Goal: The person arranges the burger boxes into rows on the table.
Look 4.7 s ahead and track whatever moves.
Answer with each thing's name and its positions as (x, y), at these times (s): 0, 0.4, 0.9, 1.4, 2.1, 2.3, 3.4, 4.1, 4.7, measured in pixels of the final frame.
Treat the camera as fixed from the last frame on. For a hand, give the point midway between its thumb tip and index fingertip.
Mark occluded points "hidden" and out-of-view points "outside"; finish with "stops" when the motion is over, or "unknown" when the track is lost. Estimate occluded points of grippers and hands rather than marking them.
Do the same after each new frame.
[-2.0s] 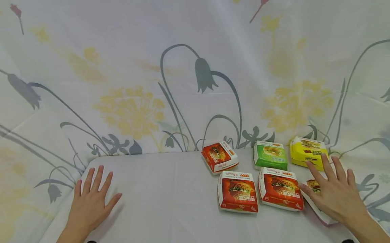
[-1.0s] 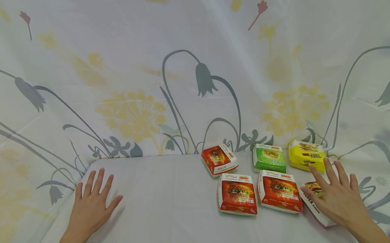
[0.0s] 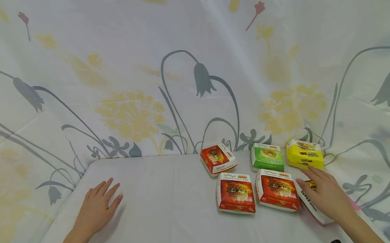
red and white burger box: (219, 159) (219, 159) (219, 159) (219, 159) (218, 159) (218, 159) (203, 163) (187, 168) (175, 170)
left hand: (124, 190) (132, 190) (138, 187) (143, 187) (155, 188) (158, 187) (165, 178) (166, 171) (164, 168)
right hand: (299, 174) (281, 169) (261, 153) (243, 147) (225, 151) (222, 153) (206, 158) (192, 163) (180, 166)

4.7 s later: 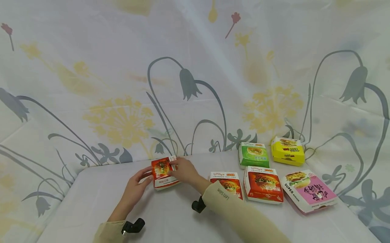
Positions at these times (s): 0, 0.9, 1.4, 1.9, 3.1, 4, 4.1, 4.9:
red and white burger box: (166, 172) (155, 171) stops
right hand: (171, 168) (166, 171) (170, 168) (175, 164) (170, 168) (168, 175) stops

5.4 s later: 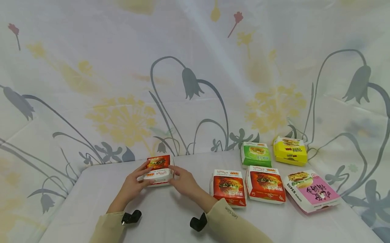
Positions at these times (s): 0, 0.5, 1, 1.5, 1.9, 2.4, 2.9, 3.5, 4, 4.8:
red and white burger box: (229, 188) (229, 188) (229, 188) (229, 188) (228, 189) (226, 190) (222, 192) (216, 197) (208, 198) (192, 202)
right hand: (171, 172) (182, 162) (202, 154) (219, 160) (221, 168) (220, 172) (220, 172) (218, 178) (211, 180) (195, 185)

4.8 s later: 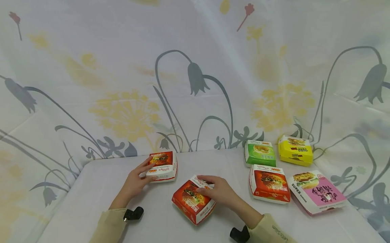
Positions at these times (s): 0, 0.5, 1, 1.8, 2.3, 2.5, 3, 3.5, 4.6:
red and white burger box: (194, 200) (176, 202) (170, 201) (168, 199) (167, 199) (167, 199) (167, 199) (169, 200) (165, 198)
left hand: (158, 169) (158, 169) (158, 167) (157, 168) (149, 177) (155, 185) (164, 191) (163, 191) (163, 196)
right hand: (198, 183) (181, 184) (177, 183) (175, 181) (175, 181) (175, 181) (176, 182) (180, 178) (176, 185)

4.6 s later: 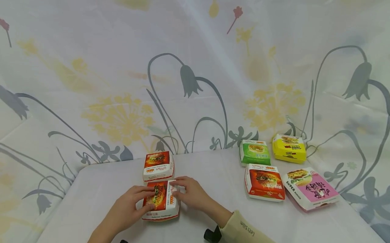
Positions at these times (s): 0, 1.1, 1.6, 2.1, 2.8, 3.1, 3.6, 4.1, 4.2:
left hand: (159, 199) (163, 206) (162, 207) (162, 203) (162, 200) stops
right hand: (173, 187) (176, 199) (172, 197) (168, 200) (165, 197) (168, 196) (184, 176) (211, 150) (218, 144)

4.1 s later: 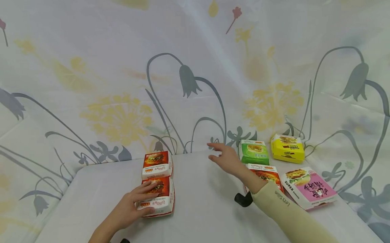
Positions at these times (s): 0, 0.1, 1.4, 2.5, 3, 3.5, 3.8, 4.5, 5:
green burger box: (254, 153) (254, 153) (254, 153) (249, 154) (238, 156) (227, 159) (220, 160) (208, 163) (201, 165)
right hand: (210, 150) (217, 144) (260, 136) (254, 146) (242, 148) (231, 150) (225, 152) (213, 154) (209, 156)

